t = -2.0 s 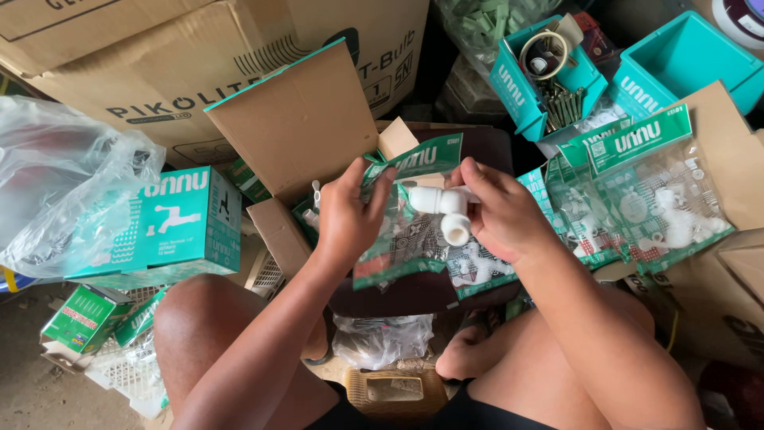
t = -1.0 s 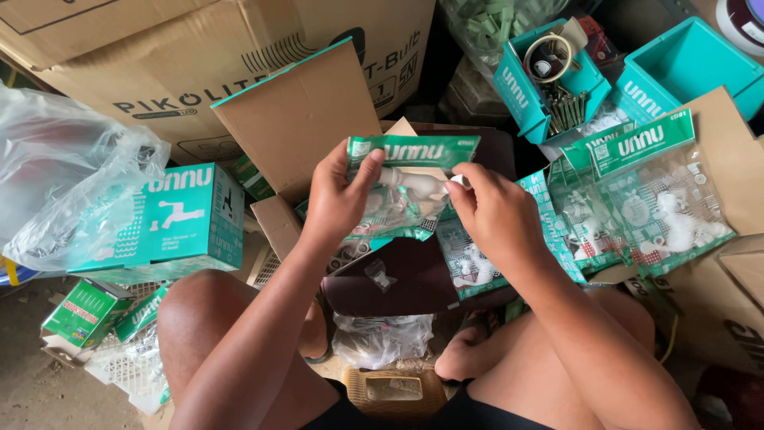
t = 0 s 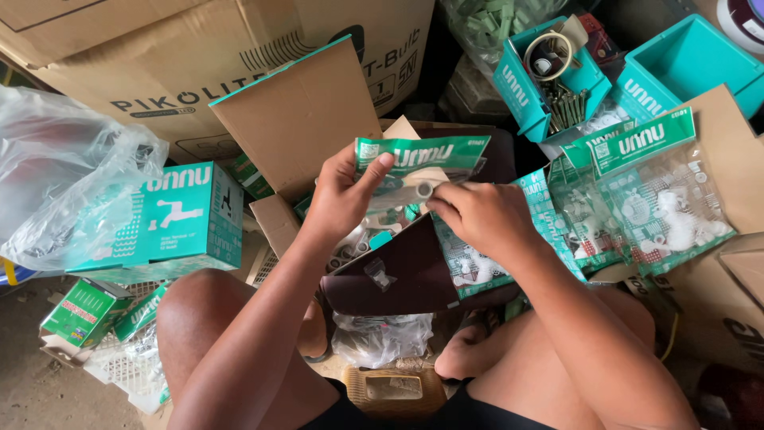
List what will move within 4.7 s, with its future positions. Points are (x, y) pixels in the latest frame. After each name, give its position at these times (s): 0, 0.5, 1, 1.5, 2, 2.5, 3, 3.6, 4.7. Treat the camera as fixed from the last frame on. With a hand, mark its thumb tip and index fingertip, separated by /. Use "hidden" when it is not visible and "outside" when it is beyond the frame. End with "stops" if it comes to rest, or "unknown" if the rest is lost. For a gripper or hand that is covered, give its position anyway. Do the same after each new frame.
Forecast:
clear UNNU bag with green header: (408, 179) (418, 182) (417, 180) (392, 163) (394, 157) (402, 158) (422, 176) (394, 152) (417, 156)
white plastic faucet: (406, 195) (409, 190) (397, 194) (383, 182) (385, 182) (389, 178) (410, 190) (389, 188) (413, 199)
small clear parts packet: (380, 276) (380, 276) (380, 276) (380, 276) (379, 272) (385, 251) (439, 180) hidden hidden
left hand: (391, 158)/(394, 165) (396, 166)/(394, 170) (392, 158)/(391, 162) (355, 129)/(360, 134) (363, 130)/(368, 138) (377, 143)/(373, 160) (401, 163)/(395, 170) (352, 120)/(356, 127) (371, 158)/(379, 155)
right hand: (431, 204)/(439, 197) (433, 199)/(440, 198) (434, 198)/(437, 196) (432, 193)/(439, 161) (378, 290)/(380, 277) (389, 253)/(370, 238) (449, 180)/(448, 184) (442, 182)/(461, 144) (474, 167)/(471, 167)

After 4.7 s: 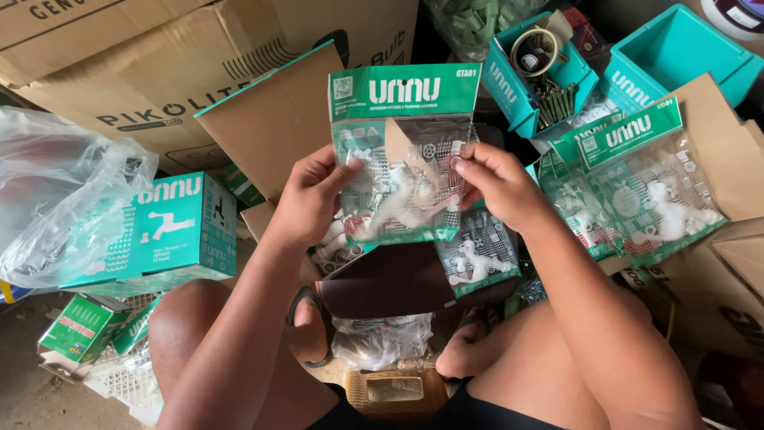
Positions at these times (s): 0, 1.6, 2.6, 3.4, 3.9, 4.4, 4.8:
clear UNNU bag with green header: (402, 158) (412, 166) (475, 216) (476, 191) (462, 193) (436, 190) (436, 190)
green UNNU faucet package: (477, 251) (477, 251) (466, 252) (469, 224) hidden hidden hidden
right hand: (460, 167)/(457, 166) (444, 172)/(444, 168) (474, 219)/(480, 215) (476, 223)/(448, 193) (462, 201)/(468, 191) (382, 206)/(385, 202) (360, 185)/(360, 182)

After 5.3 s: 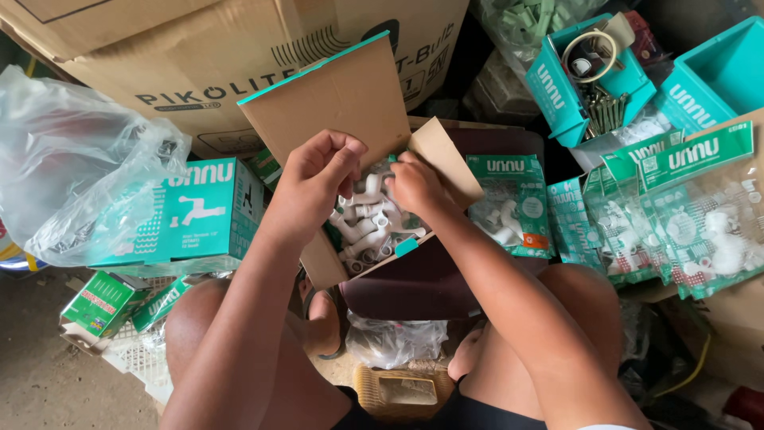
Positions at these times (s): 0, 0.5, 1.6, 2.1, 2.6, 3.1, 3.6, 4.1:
clear UNNU bag with green header: (400, 161) (390, 150) (413, 144) (393, 244) (402, 239) (399, 242) (423, 205) (384, 139)
left hand: (358, 146)/(364, 155) (346, 141)/(352, 151) (342, 135)/(342, 153) (397, 165)/(400, 157) (377, 145)/(382, 146) (376, 139)/(380, 158) (341, 191)/(361, 114) (356, 151)/(362, 156)
right hand: (389, 182)/(394, 171) (415, 144)/(408, 128) (507, 120)/(504, 131) (431, 185)/(426, 180) (439, 182)/(448, 204) (446, 179)/(451, 189) (492, 160)/(480, 142) (475, 155)/(470, 170)

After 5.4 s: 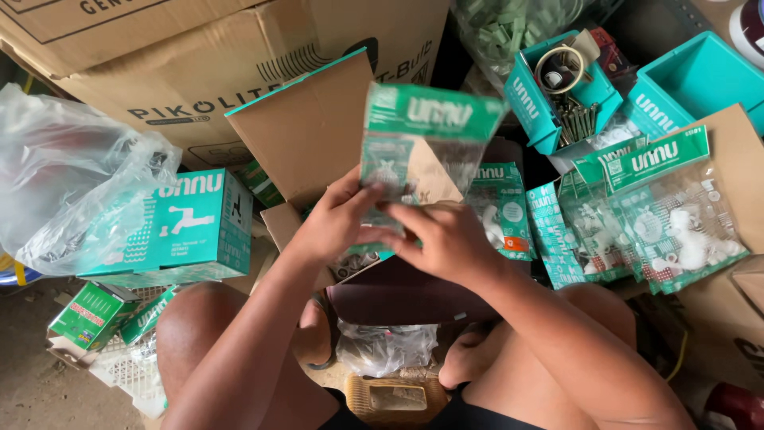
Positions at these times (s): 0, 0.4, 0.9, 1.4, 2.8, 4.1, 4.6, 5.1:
clear UNNU bag with green header: (420, 161) (418, 228) (410, 229) (410, 222) (417, 191) (421, 220) (426, 227) (411, 199)
left hand: (378, 186)/(397, 176) (388, 229)/(393, 236) (391, 236)/(394, 229) (397, 207)/(413, 208) (386, 174)/(388, 207) (408, 214)/(402, 217) (404, 215)/(389, 216) (398, 215)/(386, 191)
right hand: (381, 233)/(380, 205) (402, 205)/(400, 184) (414, 195)/(412, 181) (428, 180)/(421, 161) (448, 159)/(490, 109) (433, 180)/(433, 175) (466, 149)/(465, 145) (423, 192)/(438, 172)

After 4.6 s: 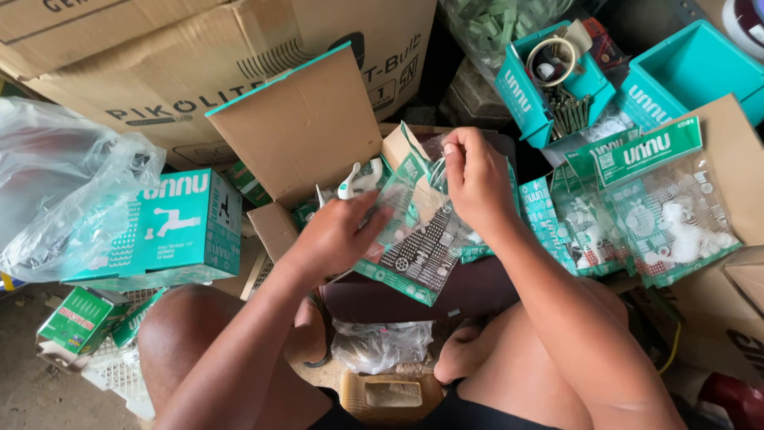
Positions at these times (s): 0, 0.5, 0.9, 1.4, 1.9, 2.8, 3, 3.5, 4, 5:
clear UNNU bag with green header: (412, 227) (397, 198) (383, 215) (380, 163) (361, 235) (281, 150) (269, 134) (293, 141) (362, 172) (375, 176)
white plastic faucet: hidden hidden hidden (344, 245) (344, 245) (344, 245) (342, 245) (359, 208) (380, 175) (364, 193)
left hand: (388, 215)/(375, 216) (383, 215)/(371, 191) (354, 225)/(352, 188) (312, 184)/(297, 111) (362, 180)/(351, 177) (213, 119)/(223, 122) (217, 120)/(228, 124) (241, 117)/(253, 124) (333, 153)/(338, 151) (352, 156)/(358, 154)
right hand: (451, 146)/(450, 142) (409, 191)/(423, 170) (435, 171)/(435, 167) (433, 176)/(433, 173) (421, 191)/(425, 188) (374, 221)/(368, 199) (357, 238)/(348, 223) (380, 204)/(382, 183) (398, 182)/(400, 153) (382, 208)/(388, 193)

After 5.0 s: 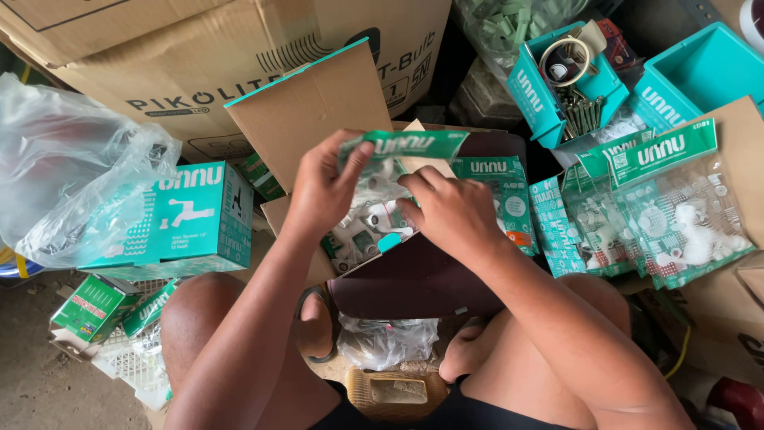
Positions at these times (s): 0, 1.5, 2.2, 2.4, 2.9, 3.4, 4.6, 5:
clear UNNU bag with green header: (394, 170) (366, 149) (393, 150) (393, 156) (391, 150) (417, 179) (411, 173) (422, 176)
white plastic faucet: (382, 185) (358, 178) (387, 165) (385, 171) (388, 173) (421, 210) (411, 202) (418, 200)
left hand: (373, 148)/(378, 147) (336, 127)/(341, 120) (368, 136)/(377, 131) (357, 130)/(368, 130) (352, 128)/(363, 129) (382, 189)/(392, 145) (368, 144)/(390, 153) (378, 138)/(394, 152)
right hand: (398, 201)/(405, 187) (400, 195)/(397, 187) (421, 160)/(420, 146) (420, 175)/(417, 165) (426, 181)/(470, 113) (459, 161)/(453, 152) (458, 156)/(452, 154) (472, 145)/(471, 153)

